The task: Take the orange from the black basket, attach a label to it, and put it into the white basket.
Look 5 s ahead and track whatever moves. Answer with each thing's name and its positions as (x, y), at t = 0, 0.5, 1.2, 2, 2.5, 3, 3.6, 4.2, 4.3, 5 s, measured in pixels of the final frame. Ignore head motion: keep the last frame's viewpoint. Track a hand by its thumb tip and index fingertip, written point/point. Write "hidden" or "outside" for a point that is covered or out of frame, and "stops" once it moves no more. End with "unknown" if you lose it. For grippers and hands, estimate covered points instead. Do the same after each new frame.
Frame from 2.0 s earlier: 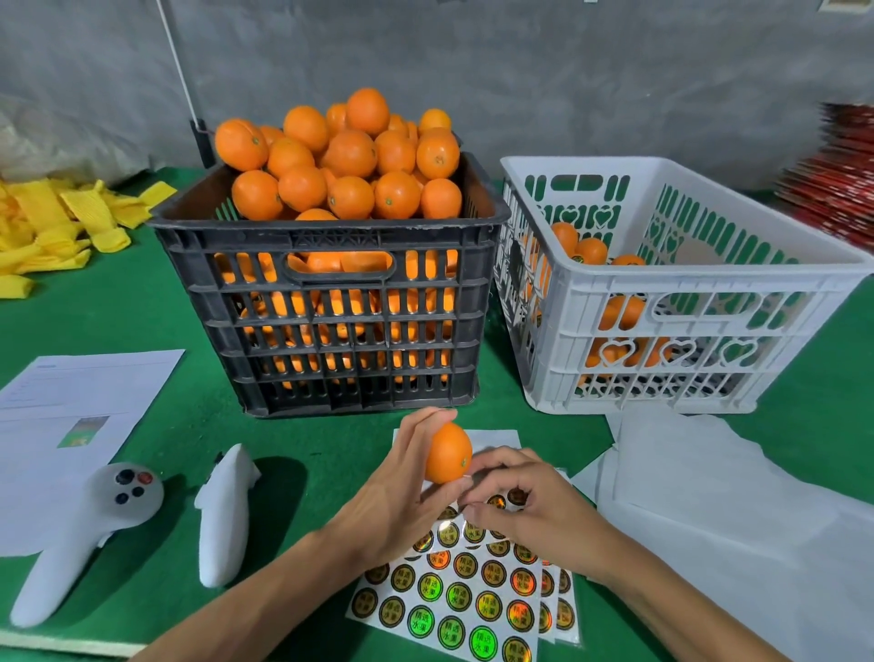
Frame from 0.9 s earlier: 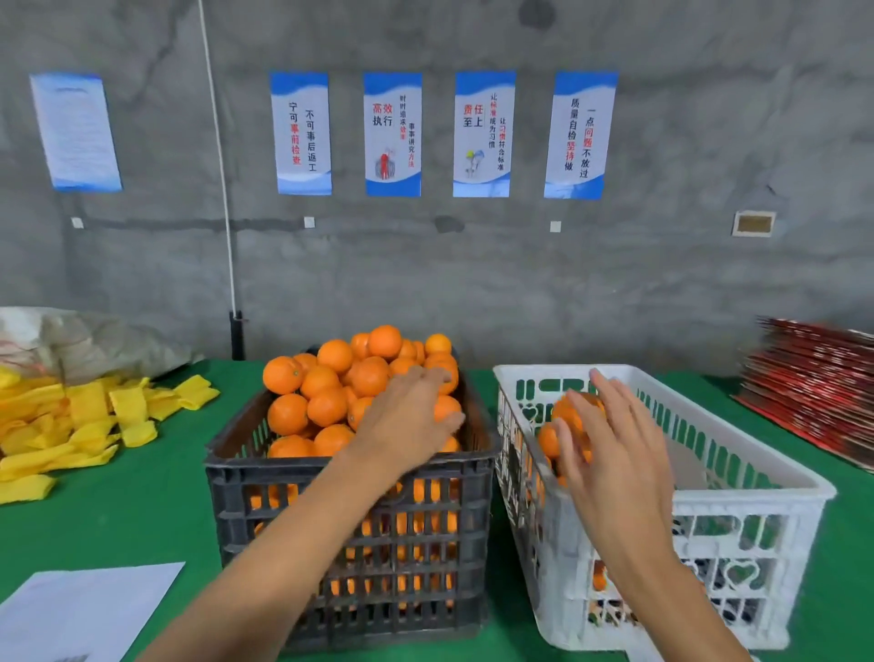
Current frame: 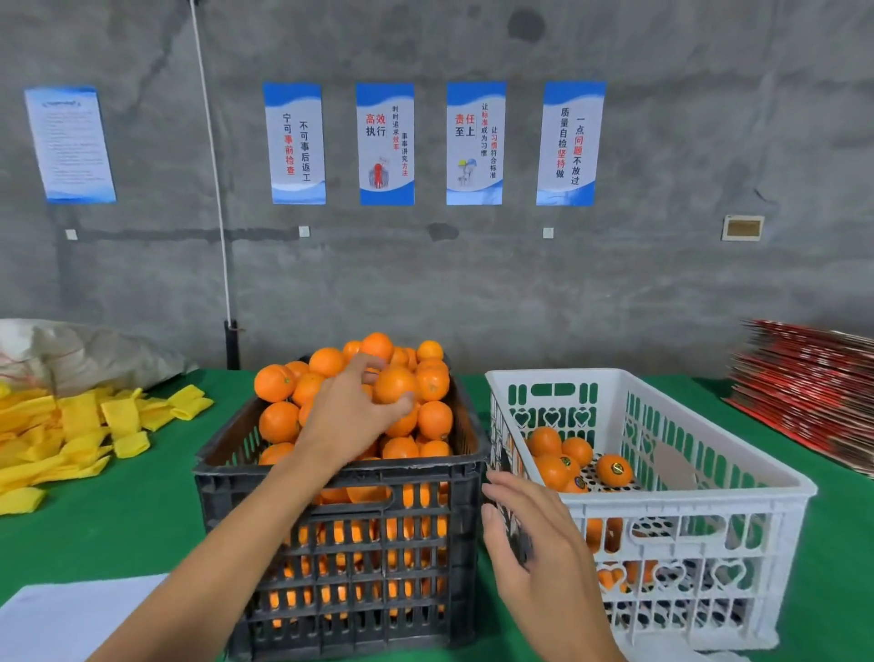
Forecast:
orange: (395, 386) (420, 635) outside (413, 656) (445, 556) (566, 420) hidden hidden hidden hidden
orange: hidden hidden hidden hidden hidden hidden (435, 426) outside outside outside
left hand: (414, 397)/(390, 362) outside/(430, 601) outside/(410, 645) outside/(416, 617) (471, 592)/(455, 508) (436, 412)/(442, 368) (461, 446)/(447, 387) outside/(415, 644) outside/(411, 642) outside/(406, 642)
right hand: (482, 512)/(480, 483) outside/(433, 591) outside (460, 661)/outside (470, 580)/(473, 547) (548, 434)/(579, 382) (464, 498)/(486, 437) outside outside outside

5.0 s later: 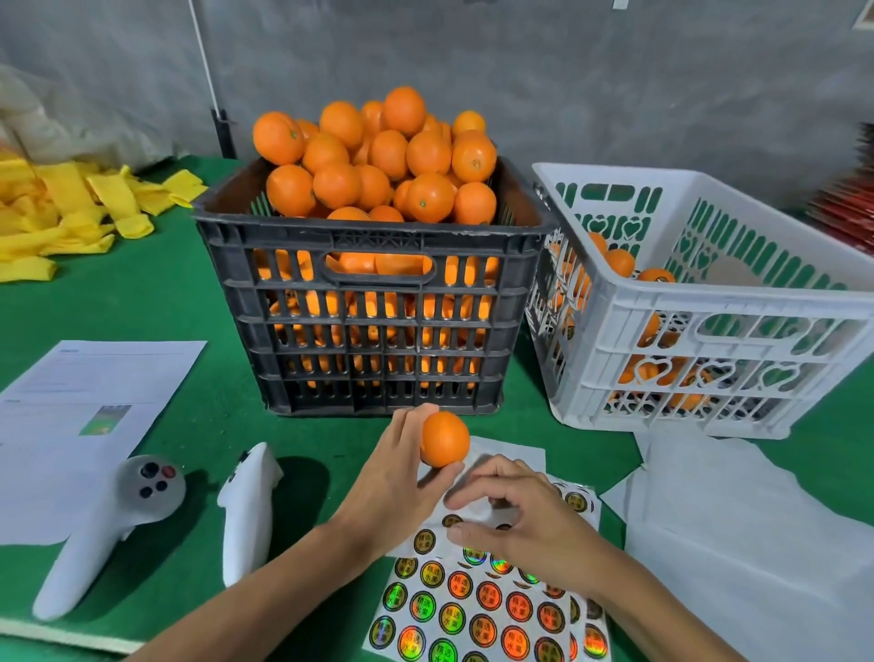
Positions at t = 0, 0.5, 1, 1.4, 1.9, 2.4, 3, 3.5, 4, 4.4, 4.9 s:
orange: (444, 440) (444, 439) (458, 440) (555, 283) hidden hidden hidden hidden hidden hidden hidden
orange: hidden hidden hidden hidden hidden (498, 210) (430, 416) (430, 420) (431, 420) (440, 418) (522, 305)
round holographic sticker: hidden hidden hidden hidden hidden hidden (431, 522) (431, 522) (423, 529) (469, 409) hidden
left hand: (460, 466)/(440, 408) (461, 467)/(440, 408) (474, 478)/(465, 410) (535, 324)/(566, 242) (480, 271)/(445, 267) (546, 219)/(504, 156) (460, 432)/(436, 391) (458, 437)/(428, 389) (461, 436)/(427, 385) (469, 447)/(443, 382) (541, 344)/(539, 252)
right hand: (448, 530)/(446, 504) (454, 509)/(452, 517) (491, 447)/(485, 450) (528, 300)/(586, 238) (574, 267)/(573, 247) (497, 286)/(545, 208) (404, 534)/(425, 494) (412, 533)/(415, 493) (417, 530)/(428, 521) (480, 409)/(467, 405) (547, 315)/(557, 276)

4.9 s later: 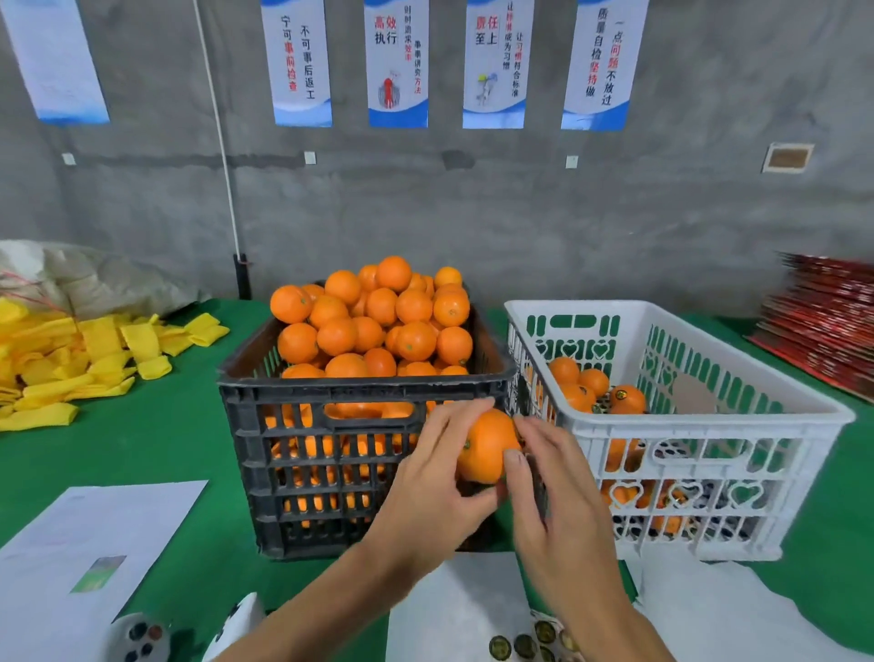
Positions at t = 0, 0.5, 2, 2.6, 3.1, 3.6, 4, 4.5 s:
orange: (417, 341) hidden (447, 553) (442, 555) (441, 554) (451, 520) (488, 428) hidden
round holographic sticker: hidden hidden (486, 629) (486, 629) (485, 622) (464, 517) hidden hidden
left hand: (508, 478)/(495, 400) (451, 323)/(443, 301) (466, 585)/(450, 516) (459, 585)/(441, 515) (459, 587)/(440, 514) (478, 555)/(452, 483) (499, 458)/(484, 383) (456, 344)/(451, 324)
right hand: (506, 454)/(514, 417) (553, 365)/(565, 335) (466, 659)/(465, 577) (474, 653)/(470, 611) (478, 639)/(468, 608) (480, 511)/(461, 499) (494, 444)/(508, 410) (565, 385)/(577, 339)

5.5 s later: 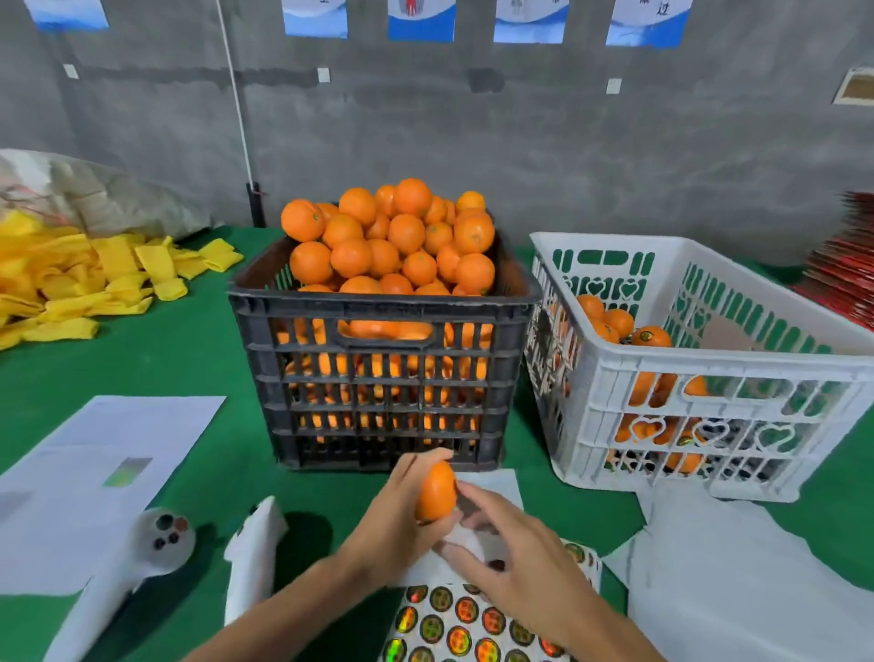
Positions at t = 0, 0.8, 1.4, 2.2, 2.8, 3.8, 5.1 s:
orange: (436, 491) (437, 490) (432, 491) (432, 488) (498, 338) hidden hidden
round holographic sticker: hidden hidden hidden (440, 479) (516, 333) hidden hidden
left hand: (463, 509)/(458, 449) (464, 509)/(445, 446) (458, 511)/(437, 448) (455, 513)/(441, 443) (489, 371)/(488, 280) (425, 326)/(411, 321) (474, 516)/(461, 446)
right hand: (443, 552)/(450, 475) (459, 581)/(456, 565) (456, 573)/(446, 546) (446, 479)/(439, 462) (483, 363)/(526, 318) (538, 364)/(533, 338) (480, 595)/(470, 535)

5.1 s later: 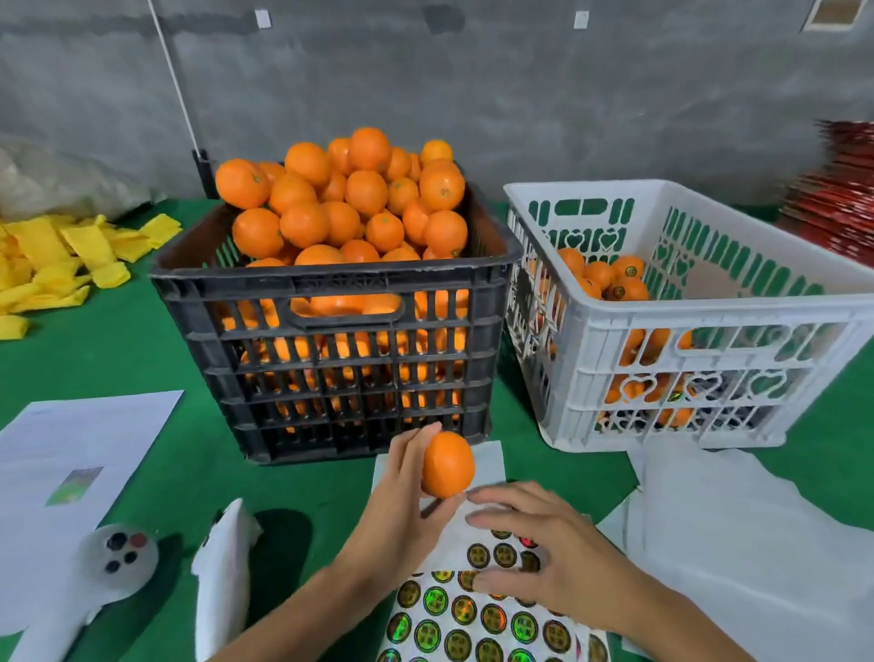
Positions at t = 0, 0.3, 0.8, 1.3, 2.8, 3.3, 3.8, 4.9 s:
orange: (447, 464) (445, 462) (437, 458) (441, 465) (463, 420) hidden hidden hidden
orange: hidden hidden hidden hidden hidden hidden (408, 212) (448, 461)
left hand: (464, 495)/(445, 425) (464, 495)/(440, 424) (460, 489)/(427, 419) (465, 496)/(430, 426) (495, 464)/(461, 382) (437, 208)/(418, 199) (444, 238)/(408, 216) (477, 484)/(450, 429)
right hand: (475, 581)/(461, 517) (474, 568)/(460, 534) (467, 576)/(451, 528) (470, 546)/(459, 520) (453, 472)/(486, 391) (578, 280)/(572, 245) (528, 351)/(514, 323) (488, 544)/(474, 510)

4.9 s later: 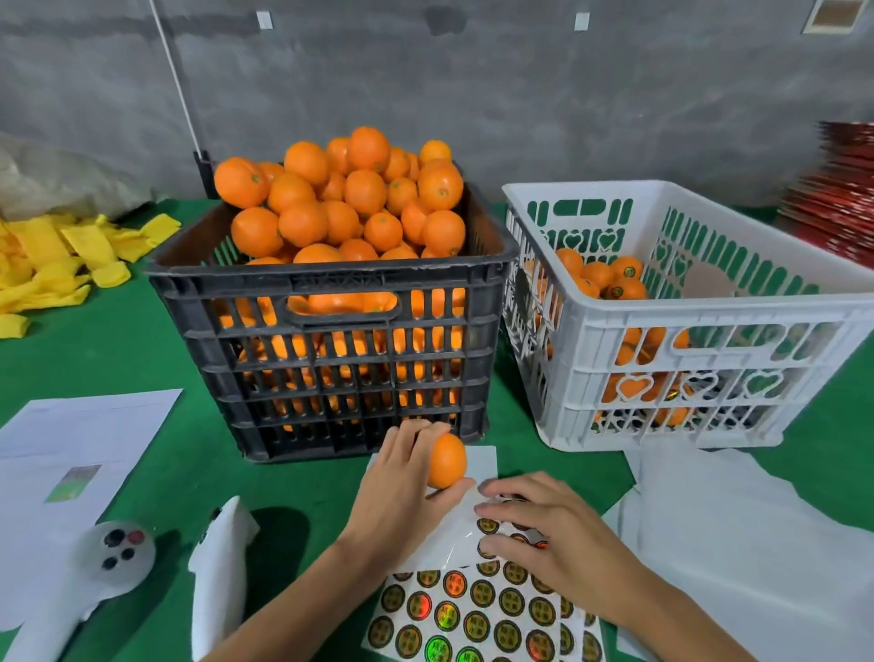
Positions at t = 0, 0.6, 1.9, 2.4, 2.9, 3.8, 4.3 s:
orange: hidden hidden hidden hidden (380, 248) (456, 456) (454, 455)
left hand: (473, 483)/(447, 427) (474, 479)/(452, 422) (541, 231)/(531, 172) unknown
right hand: (483, 543)/(470, 508) (500, 448)/(496, 455) (617, 255)/(634, 207) (488, 365)/(495, 321) (486, 402)/(481, 368) (452, 540)/(444, 503) (487, 586)/(468, 529)

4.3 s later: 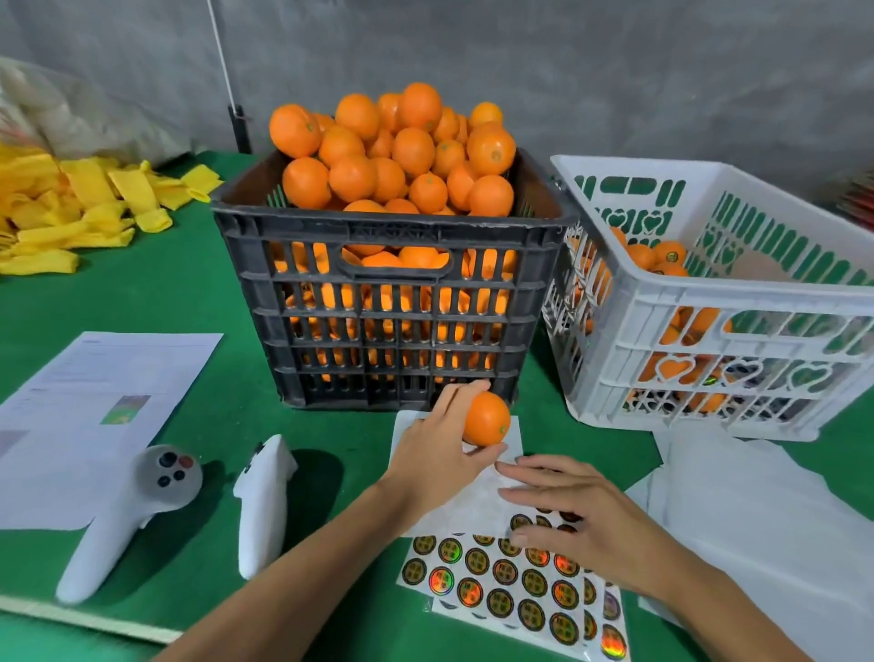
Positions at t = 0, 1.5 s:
orange: (485, 419) (583, 260)
left hand: (505, 443)/(487, 383) (610, 300)/(594, 204)
right hand: (513, 541)/(495, 488) (632, 270)/(654, 216)

